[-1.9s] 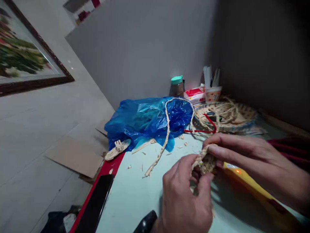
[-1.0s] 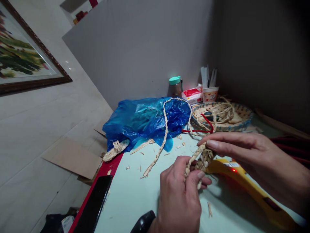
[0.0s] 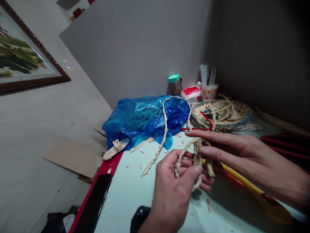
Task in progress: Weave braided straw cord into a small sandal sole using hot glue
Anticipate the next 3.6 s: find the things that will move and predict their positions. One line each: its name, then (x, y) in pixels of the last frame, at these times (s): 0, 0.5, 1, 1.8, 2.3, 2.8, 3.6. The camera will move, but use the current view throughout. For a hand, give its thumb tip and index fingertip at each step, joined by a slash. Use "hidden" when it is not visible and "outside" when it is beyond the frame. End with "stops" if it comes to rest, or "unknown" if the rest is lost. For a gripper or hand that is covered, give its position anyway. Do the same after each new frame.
partly woven braided straw sole: (197, 157) (203, 154) (201, 153) (196, 150) (190, 151) (205, 170) (195, 172)
left hand: (205, 160)/(197, 158) (197, 163)/(200, 141) (195, 162)/(196, 142) (186, 157)/(191, 144) (183, 154)/(189, 144) (205, 165)/(213, 186) (201, 164)/(197, 184)

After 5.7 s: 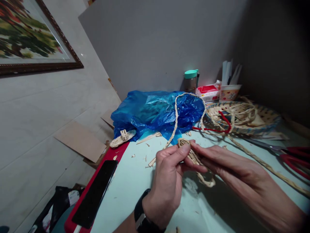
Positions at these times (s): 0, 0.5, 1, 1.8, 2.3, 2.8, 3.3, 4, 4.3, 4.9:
partly woven braided straw sole: (194, 157) (193, 152) (197, 151) (197, 152) (194, 150) (194, 150) (195, 151) (195, 153) (195, 154) (199, 157)
left hand: (190, 141)/(199, 154) (181, 135)/(200, 137) (184, 135)/(198, 138) (210, 160)/(203, 144) (205, 155)/(195, 140) (200, 154)/(191, 138) (203, 157)/(193, 141) (205, 158)/(196, 143) (206, 161)/(197, 145) (210, 170)/(201, 148)
right hand: (208, 162)/(191, 151) (199, 173)/(192, 144) (212, 169)/(207, 147) (215, 168)/(208, 159) (211, 163)/(212, 154) (220, 160)/(223, 156) (214, 166)/(217, 159) (214, 168)/(217, 165) (211, 167)/(216, 163) (217, 166)/(218, 170)

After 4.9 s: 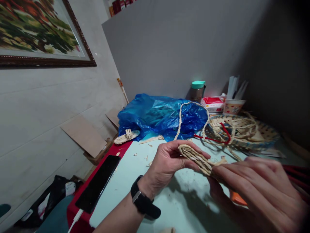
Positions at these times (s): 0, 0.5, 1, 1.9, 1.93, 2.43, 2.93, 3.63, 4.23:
left hand: (206, 171)/(200, 152) (209, 169)/(204, 153) (212, 176)/(204, 154) (200, 159)/(193, 148) (201, 160)/(193, 147) (202, 159)/(199, 149) (201, 156)/(201, 147) (208, 161)/(206, 147) (204, 160)/(201, 153)
right hand: (212, 169)/(213, 172) (216, 170)/(214, 177) (214, 174)/(216, 180) (250, 169)/(233, 158) (248, 166)/(233, 154) (219, 169)/(207, 160) unknown

